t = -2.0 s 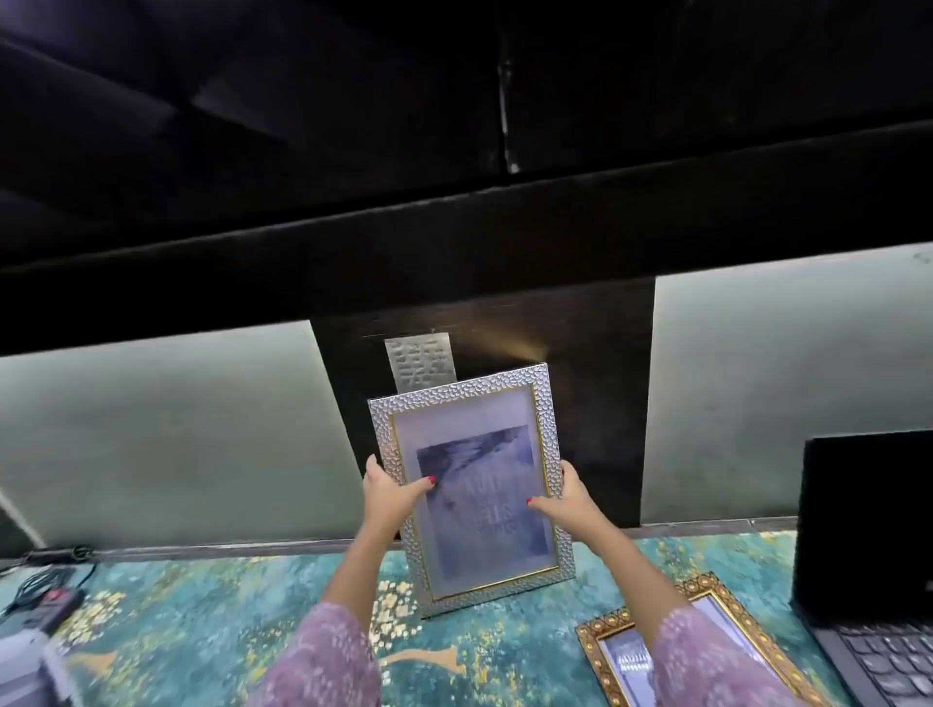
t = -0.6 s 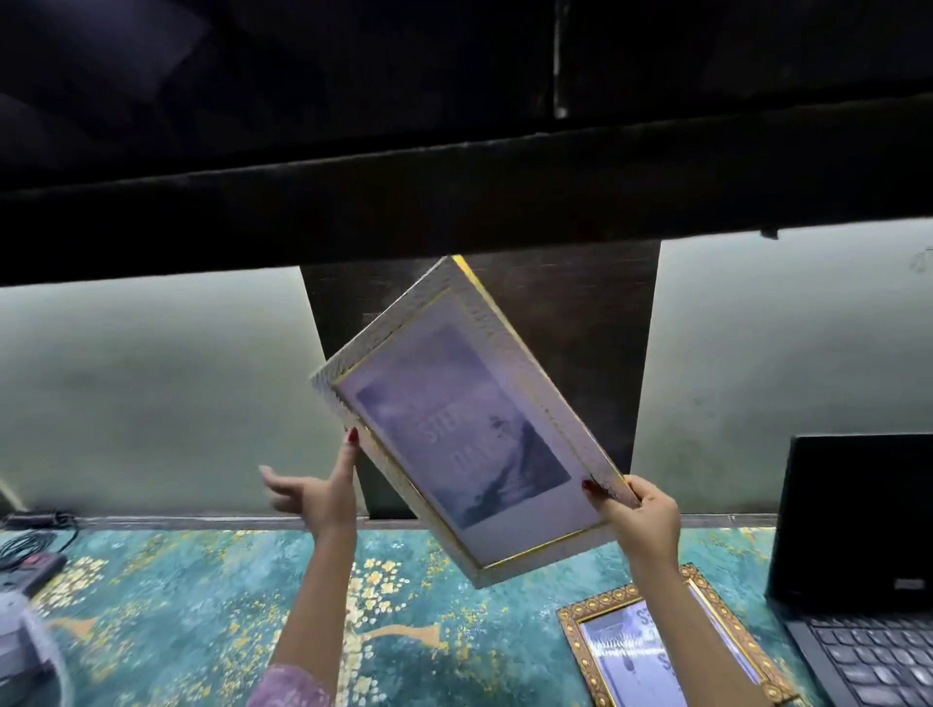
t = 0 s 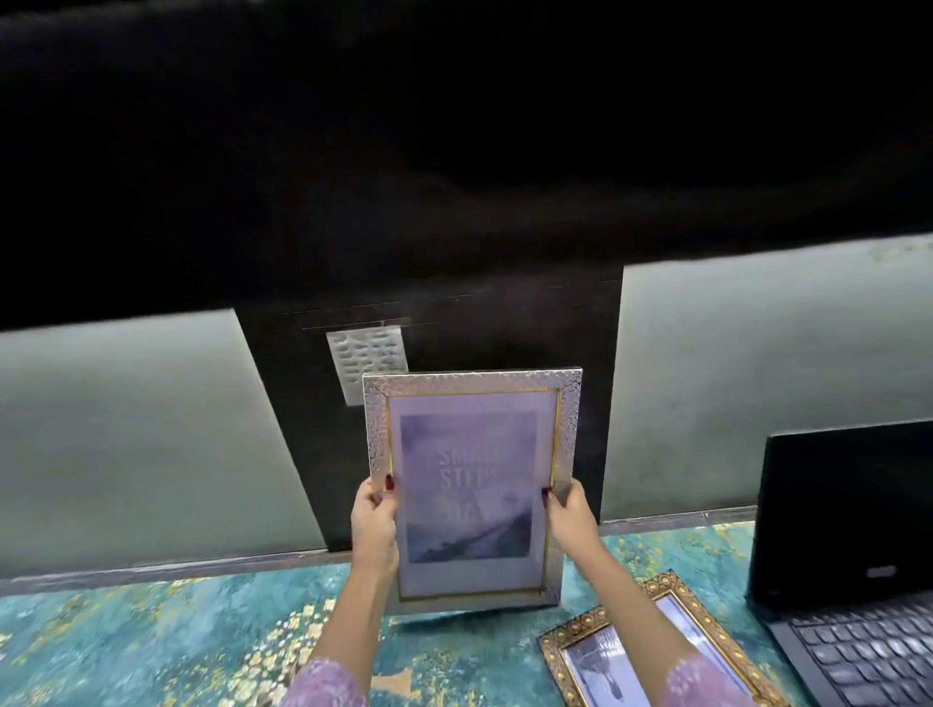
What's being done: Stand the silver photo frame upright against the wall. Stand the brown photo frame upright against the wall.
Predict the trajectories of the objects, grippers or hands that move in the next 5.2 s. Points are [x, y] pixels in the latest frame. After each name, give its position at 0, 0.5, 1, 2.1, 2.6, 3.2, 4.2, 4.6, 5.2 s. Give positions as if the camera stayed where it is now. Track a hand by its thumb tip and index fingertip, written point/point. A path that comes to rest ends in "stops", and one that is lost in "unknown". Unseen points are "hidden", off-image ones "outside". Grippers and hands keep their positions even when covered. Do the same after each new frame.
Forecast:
brown Great Things photo frame: [656, 660] [656, 660] [656, 660] [652, 679] [657, 644] [703, 603] [640, 635] [644, 632] [703, 691]
left hand: [396, 487]/[401, 480] [406, 489]/[374, 456] [417, 536]/[394, 506] outside [647, 659]/[625, 695] [659, 601]/[619, 532] [598, 656]/[585, 639] [604, 641]/[593, 632] [639, 628]/[658, 653]
right hand: [543, 489]/[550, 480] [531, 501]/[561, 446] [563, 540]/[583, 484] outside/[761, 670] [731, 640]/[729, 605] [674, 561]/[651, 533] [728, 620]/[717, 603] [723, 633]/[713, 612] [748, 656]/[752, 645]

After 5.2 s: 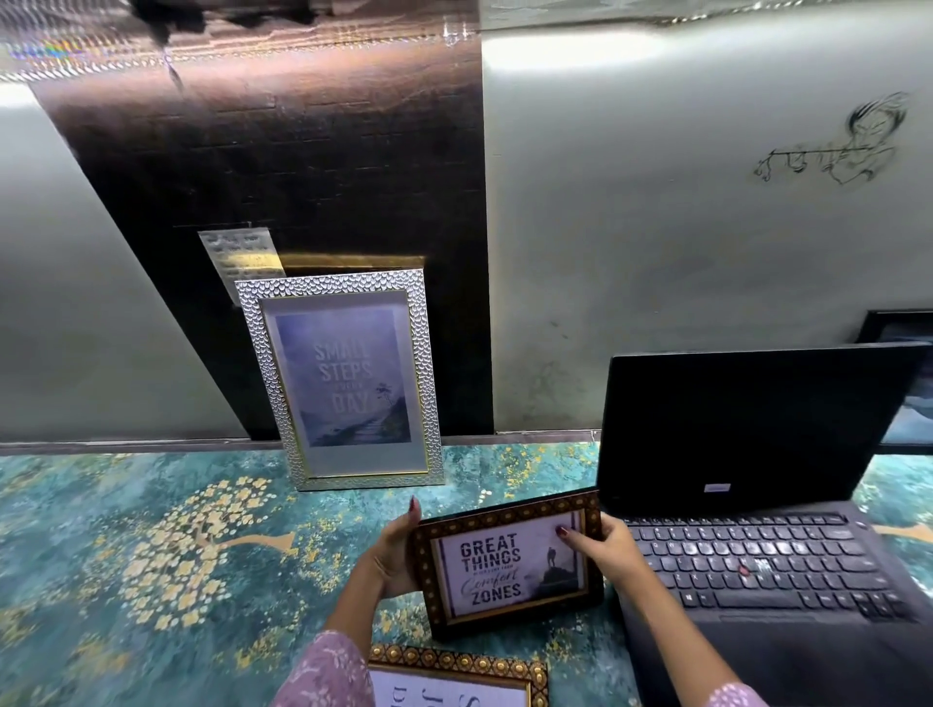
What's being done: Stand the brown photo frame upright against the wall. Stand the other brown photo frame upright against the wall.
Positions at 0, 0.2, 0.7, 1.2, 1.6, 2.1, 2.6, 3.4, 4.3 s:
brown Great Things photo frame: [510, 563] [510, 553] [519, 518] [512, 501] [509, 510] stops
brown Success photo frame: [452, 688] [452, 688] [452, 688] [452, 688] [452, 688] [452, 688] [452, 688] outside outside
left hand: [430, 505]/[475, 531] [412, 466]/[486, 531] [460, 430]/[507, 493] [432, 429]/[463, 470] [437, 470]/[457, 494] [441, 473]/[448, 476] [420, 550]/[414, 534] [354, 690]/[328, 674] [321, 627]/[337, 613]
right hand: [559, 540]/[561, 532] [560, 530]/[561, 519] [567, 490]/[573, 480] [558, 481]/[564, 476] [554, 490]/[560, 486] [558, 500]/[570, 483] [562, 546]/[569, 499] outside [331, 579]/[319, 536]

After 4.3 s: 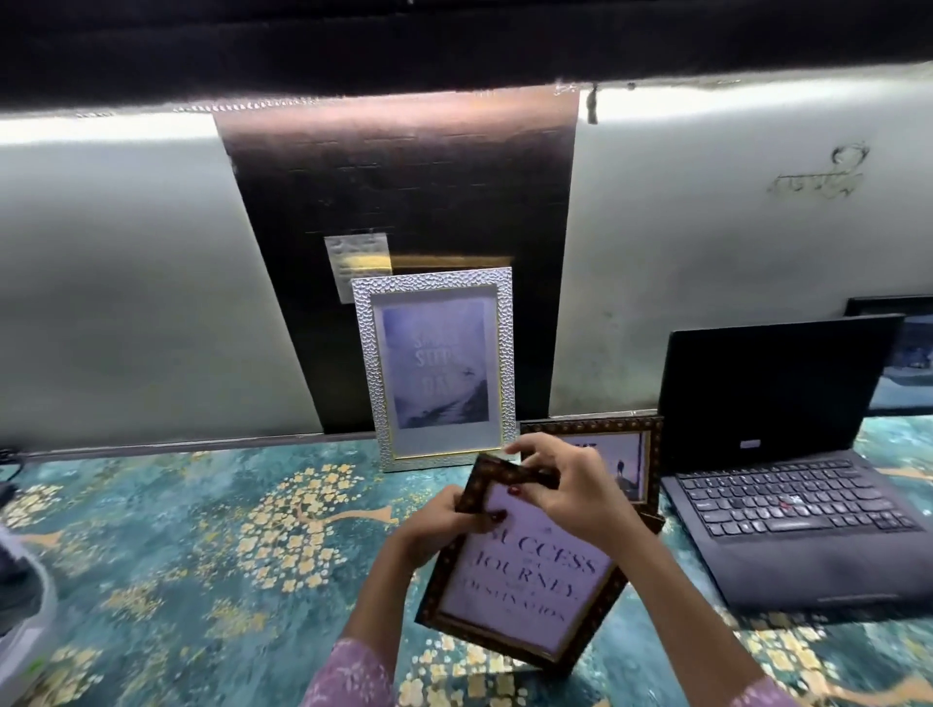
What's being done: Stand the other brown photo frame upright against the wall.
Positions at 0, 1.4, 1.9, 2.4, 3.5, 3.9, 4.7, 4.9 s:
brown Success photo frame: [532, 568] [502, 576] [515, 580] [458, 526] [570, 344] [599, 322] [580, 379] [578, 387]
left hand: [504, 528]/[507, 523] [456, 601]/[487, 614] [483, 525]/[471, 526] [411, 487]/[401, 477] [527, 309]/[513, 295] [555, 289]/[540, 280] [536, 342]/[534, 348] [540, 345]/[517, 355]
right hand: [514, 487]/[502, 453] [549, 522]/[536, 521] [562, 528]/[553, 522] [502, 498]/[503, 492] [605, 369]/[620, 356] [646, 296]/[657, 266] [612, 331]/[643, 294] [613, 351]/[642, 309]

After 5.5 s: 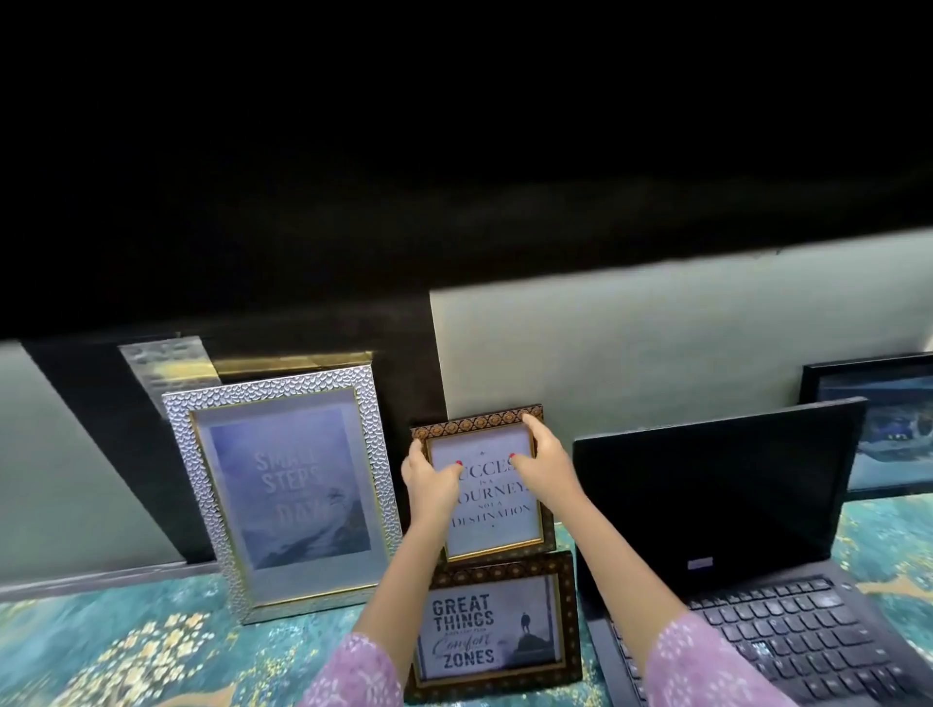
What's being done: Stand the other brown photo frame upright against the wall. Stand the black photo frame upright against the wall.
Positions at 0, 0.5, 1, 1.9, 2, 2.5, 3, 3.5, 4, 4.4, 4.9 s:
left hand: [454, 460]/[421, 438] [508, 550]/[517, 521] [643, 681]/[673, 649] outside outside outside outside outside outside outside outside
right hand: [520, 456]/[529, 409] [596, 554]/[593, 504] [771, 671]/[765, 597] outside outside outside outside outside outside outside outside

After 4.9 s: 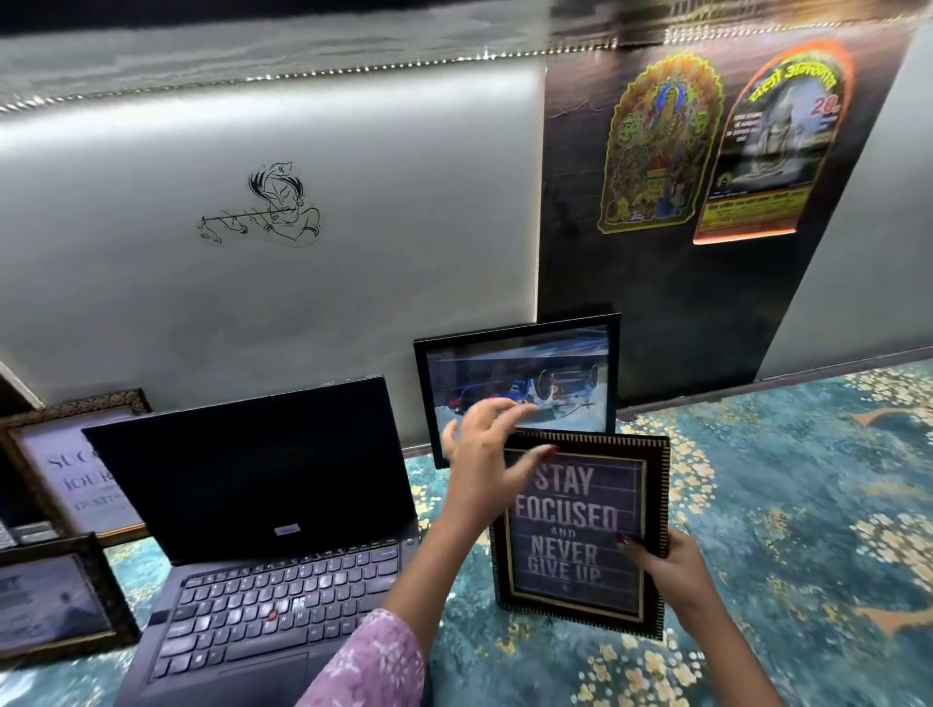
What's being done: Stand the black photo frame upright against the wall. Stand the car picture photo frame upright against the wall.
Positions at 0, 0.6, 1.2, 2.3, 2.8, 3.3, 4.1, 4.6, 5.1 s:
black Stay Focused photo frame: [577, 531] [607, 569] [632, 560] [642, 561] [644, 568] [646, 524] stops
black-framed car picture: [520, 388] [520, 388] [520, 388] [520, 388] [520, 388] [520, 388] [521, 392] [547, 352] [570, 284]
left hand: [548, 441]/[533, 408] [539, 519]/[551, 563] [560, 535]/[584, 576] [590, 555]/[602, 536] [589, 569]/[606, 550] [504, 444]/[500, 429] [469, 398]/[424, 403] [465, 374]/[460, 368] [489, 372]/[506, 376]
right hand: [615, 545]/[613, 527] [666, 579]/[644, 545] [704, 580]/[672, 547] [699, 560]/[667, 527] [713, 575]/[667, 535] [652, 458]/[643, 450] [596, 401]/[627, 367] [634, 359]/[652, 312] [615, 354]/[616, 330]

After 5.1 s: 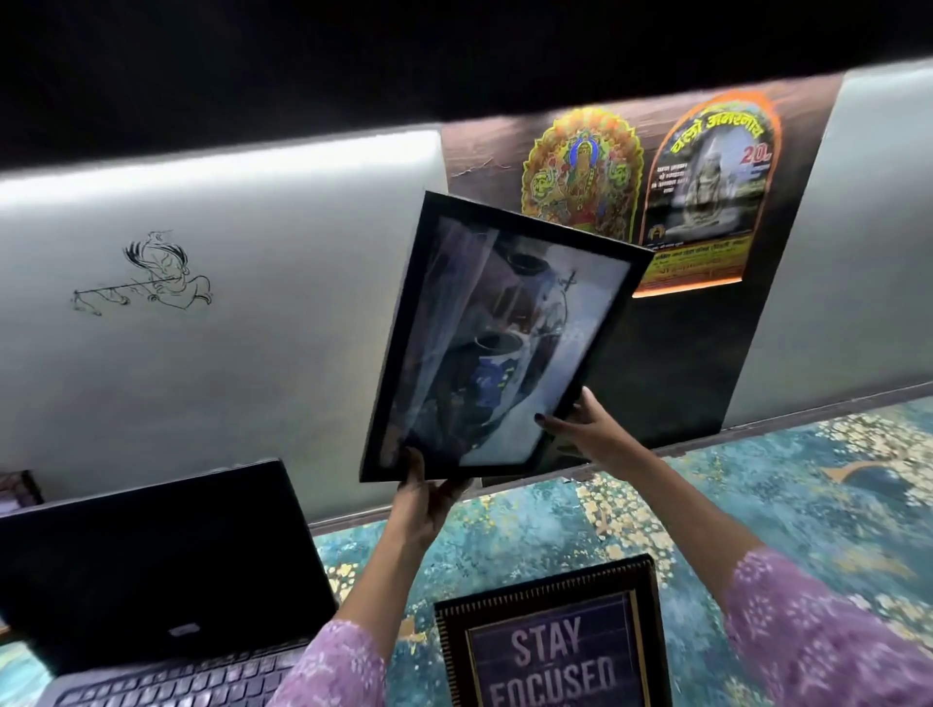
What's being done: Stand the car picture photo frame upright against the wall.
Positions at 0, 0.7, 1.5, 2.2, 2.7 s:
black-framed car picture: [496, 346] [511, 451] [484, 462] [473, 456] [472, 457]
left hand: [409, 445]/[435, 444] [432, 437]/[419, 417] [401, 448]/[357, 453] [419, 493]/[363, 470] [426, 496]/[397, 469]
right hand: [544, 423]/[548, 395] [565, 406]/[543, 399] [576, 468]/[583, 433] [560, 496]/[577, 432] [573, 479]/[565, 459]

